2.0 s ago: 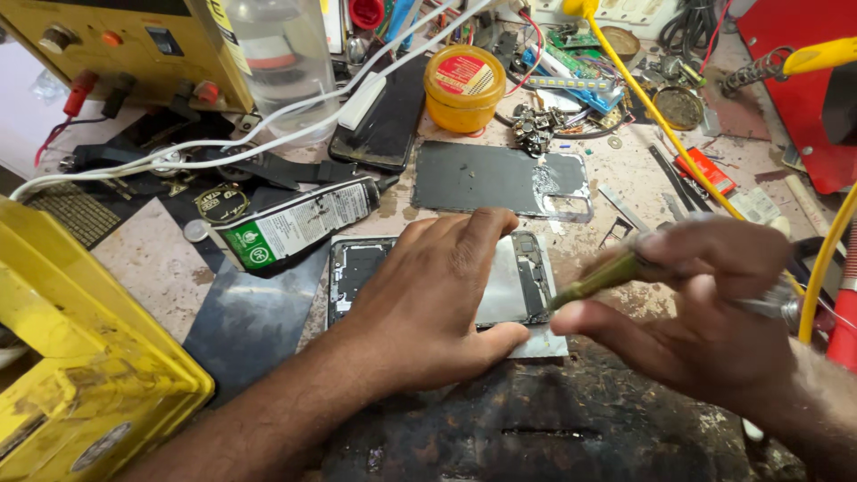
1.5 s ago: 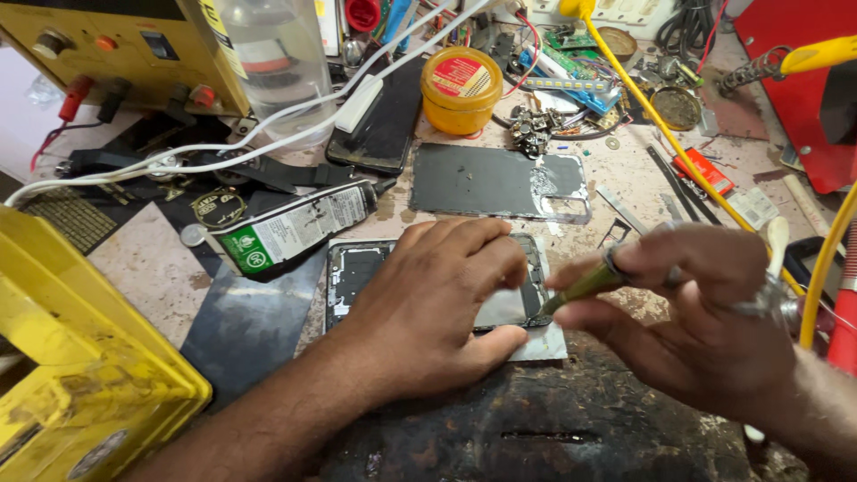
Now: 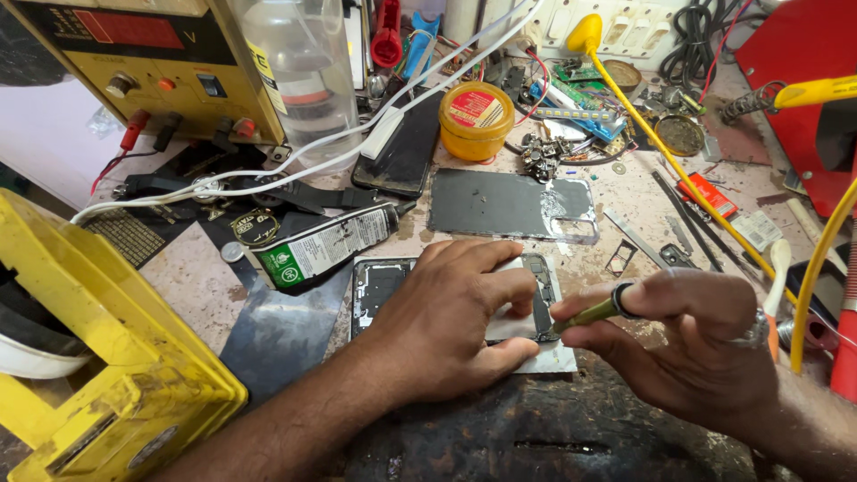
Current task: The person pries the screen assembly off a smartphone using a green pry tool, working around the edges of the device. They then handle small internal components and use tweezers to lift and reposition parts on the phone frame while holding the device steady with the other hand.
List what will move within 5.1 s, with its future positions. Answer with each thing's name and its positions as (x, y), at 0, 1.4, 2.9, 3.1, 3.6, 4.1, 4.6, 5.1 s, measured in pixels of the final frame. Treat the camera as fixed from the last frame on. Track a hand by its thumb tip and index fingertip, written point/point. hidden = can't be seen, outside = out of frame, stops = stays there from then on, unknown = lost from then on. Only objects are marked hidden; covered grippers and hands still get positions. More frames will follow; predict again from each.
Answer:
opened smartphone: (455, 300) (452, 301) (493, 301) (526, 275) (528, 202) (525, 251) (529, 263) (522, 249)
green screwdriver-like pry tool: (592, 313) (650, 194) (647, 202) stops
left hand: (526, 355)/(513, 315) (517, 367)/(491, 246) (531, 386)/(525, 192) (499, 311)/(439, 145) (506, 230)/(503, 196) (504, 240)/(514, 236) (482, 222)/(505, 250) (497, 239)/(502, 231)
right hand: (579, 342)/(637, 293) (625, 205)/(627, 196) (558, 295)/(540, 278) (592, 251)/(572, 247) (594, 253)/(575, 212) (580, 281)/(539, 252) (584, 294)/(536, 251) (583, 286)/(541, 232)

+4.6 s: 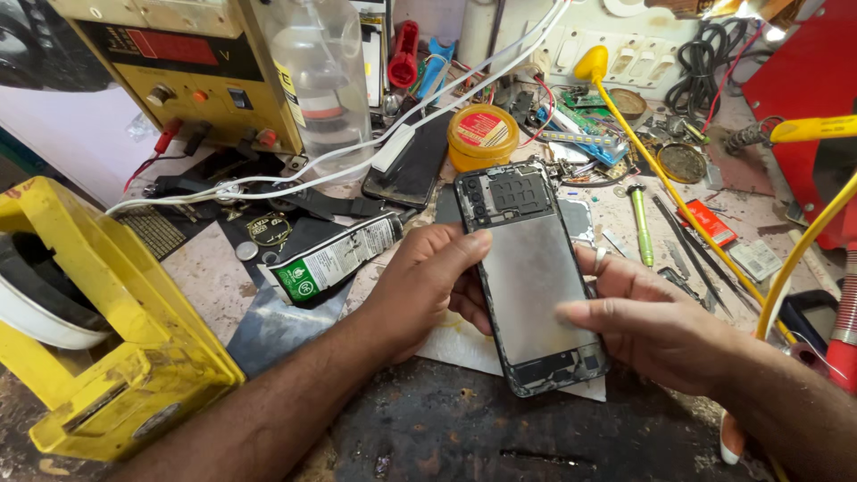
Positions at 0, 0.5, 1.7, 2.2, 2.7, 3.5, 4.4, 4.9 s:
opened smartphone: (529, 278) (522, 265) (581, 196) (589, 195) (499, 317) (498, 337) (482, 311) (482, 339)
long metal tweezers: (690, 250) (690, 250) (690, 250) (690, 250) (690, 250) (688, 247) outside outside
left hand: (484, 236)/(505, 265) (498, 253)/(504, 246) (505, 271)/(490, 271) (472, 232)/(459, 246) (507, 383)/(500, 243) (504, 420)/(514, 283) (550, 394)/(537, 289) (565, 425)/(572, 329)
right hand: (581, 312)/(537, 268) (580, 304)/(543, 250) (587, 257)/(587, 196) (614, 260)/(613, 194) (547, 321)/(512, 289) (688, 261)/(702, 261) (639, 437)/(656, 425) (624, 454)/(645, 450)

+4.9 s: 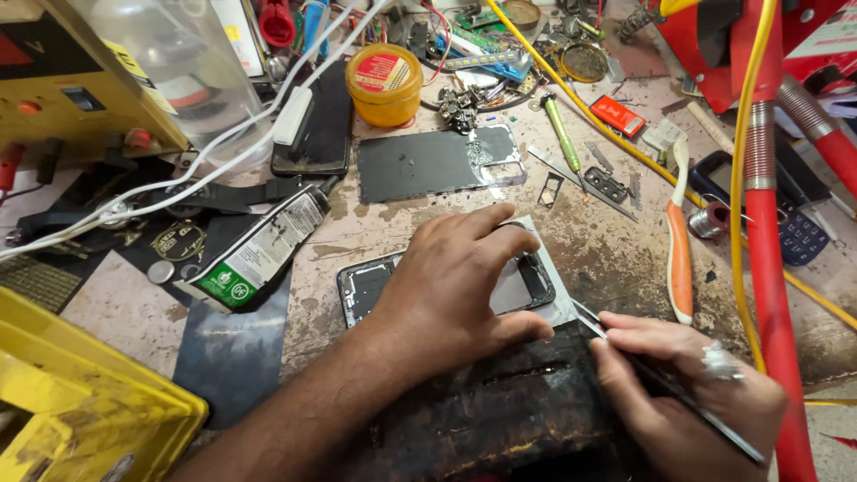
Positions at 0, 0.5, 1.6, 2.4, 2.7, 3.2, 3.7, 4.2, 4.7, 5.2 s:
long metal tweezers: (667, 383) (637, 384) (650, 383) (653, 367) (643, 382) (652, 380) (649, 371) (650, 374) (649, 388) (631, 355)
left hand: (544, 338)/(529, 249) (542, 330)/(519, 239) (537, 332)/(542, 281) (538, 339)/(552, 253) (545, 339)/(527, 245) (548, 339)/(523, 242) (544, 336)/(529, 257) (545, 337)/(516, 242) (547, 329)/(519, 214) (544, 333)/(513, 221)
right hand: (601, 345)/(617, 335) (579, 348)/(596, 343) (581, 335)/(595, 331) (589, 330)/(609, 321) (585, 340)/(599, 333) (590, 349)/(607, 336) (587, 336)/(600, 327) (586, 340)/(601, 331) (584, 333)/(600, 325) (575, 322)/(592, 316)

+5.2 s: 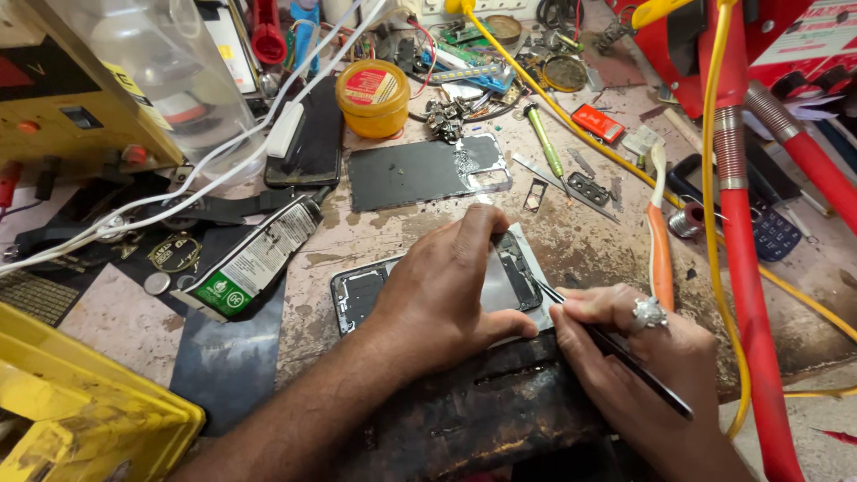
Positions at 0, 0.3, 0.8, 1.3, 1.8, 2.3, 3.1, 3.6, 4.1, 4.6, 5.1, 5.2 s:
long metal tweezers: (615, 349) (604, 336) (605, 339) (607, 326) (589, 294) (614, 351) (596, 289) (604, 285) (589, 304) (633, 373) (608, 332) (634, 359)
left hand: (535, 334)/(502, 226) (536, 331)/(500, 209) (529, 323)/(489, 216) (533, 324)/(490, 218) (535, 328)/(494, 221) (537, 340)/(501, 230) (536, 341)/(493, 238) (536, 340)/(494, 235) (532, 338)/(492, 233) (540, 342)/(497, 227) (538, 343)/(511, 239) (537, 342)/(511, 242)
right hand: (564, 322)/(581, 316) (558, 315)/(569, 304) (556, 307)/(567, 298) (552, 298)/(563, 285) (547, 282)/(558, 272) (561, 320)/(575, 309) (553, 281)/(560, 273) (551, 275)/(558, 268) (537, 284)/(546, 272) (569, 330)/(581, 322) (567, 317)/(575, 308) (573, 327)/(583, 321)

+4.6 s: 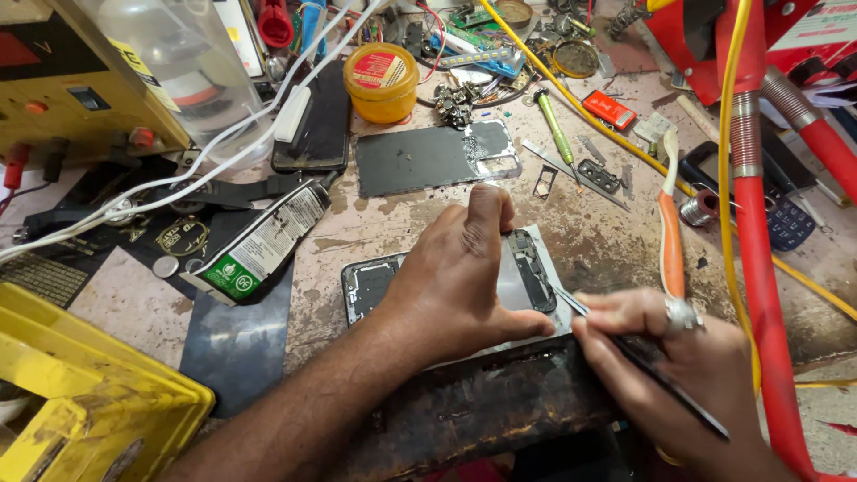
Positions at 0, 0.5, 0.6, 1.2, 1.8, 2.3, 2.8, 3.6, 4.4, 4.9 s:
opened smartphone: (450, 285) (448, 284) (449, 285) (447, 283) (446, 283) (447, 283) (446, 281) (442, 269) stops
long metal tweezers: (640, 361) (616, 321) (642, 348) (644, 362) (661, 373) (658, 362) (660, 374) (678, 343) (640, 401) (640, 391)
white printed paper sheet: (557, 319) (557, 319) (557, 319) (557, 319) (557, 319) (557, 319) (557, 319) (524, 347) stops
left hand: (547, 330)/(506, 214) (545, 332)/(520, 226) (543, 330)/(519, 230) (541, 331)/(507, 223) (540, 337)/(513, 220) (540, 336)/(511, 219) (540, 335)/(508, 220) (499, 356)/(532, 236) (503, 365)/(523, 216) (502, 368)/(521, 228)
right hand: (576, 318)/(589, 311) (575, 306)/(583, 297) (580, 316)/(591, 310) (586, 329)/(596, 324) (594, 341)/(607, 340) (597, 340)/(608, 340) (589, 340)/(599, 339) (615, 342)/(620, 325) (571, 380)/(577, 370) (572, 366)/(577, 356)

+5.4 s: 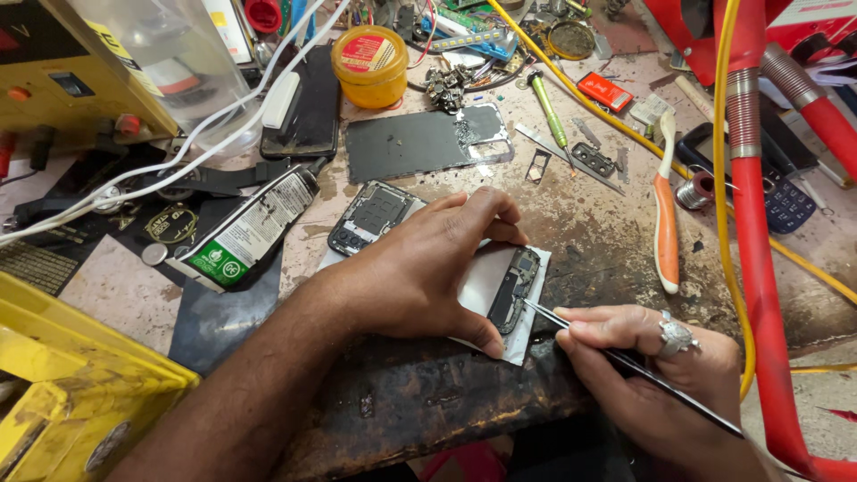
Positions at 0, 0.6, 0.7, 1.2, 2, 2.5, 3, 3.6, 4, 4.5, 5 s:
opened smartphone: (435, 257) (443, 264) (447, 277) stops
long metal tweezers: (633, 368) (647, 383) (639, 389) (611, 386) (611, 379) (617, 387) (626, 388) (628, 380) (627, 373) (635, 366) (632, 365)
white printed paper sheet: (516, 340) (549, 321) (555, 314) stops
left hand: (497, 354)/(514, 217) (540, 340)/(527, 209) (548, 343)/(523, 218) stops
right hand: (567, 344)/(571, 331) (579, 342)/(594, 335) (575, 345)/(590, 338) (569, 348)/(586, 343) (566, 337)/(579, 327) (569, 335)/(582, 324) (566, 332)/(580, 317) (576, 340)/(590, 333) (575, 330)/(588, 321) stops

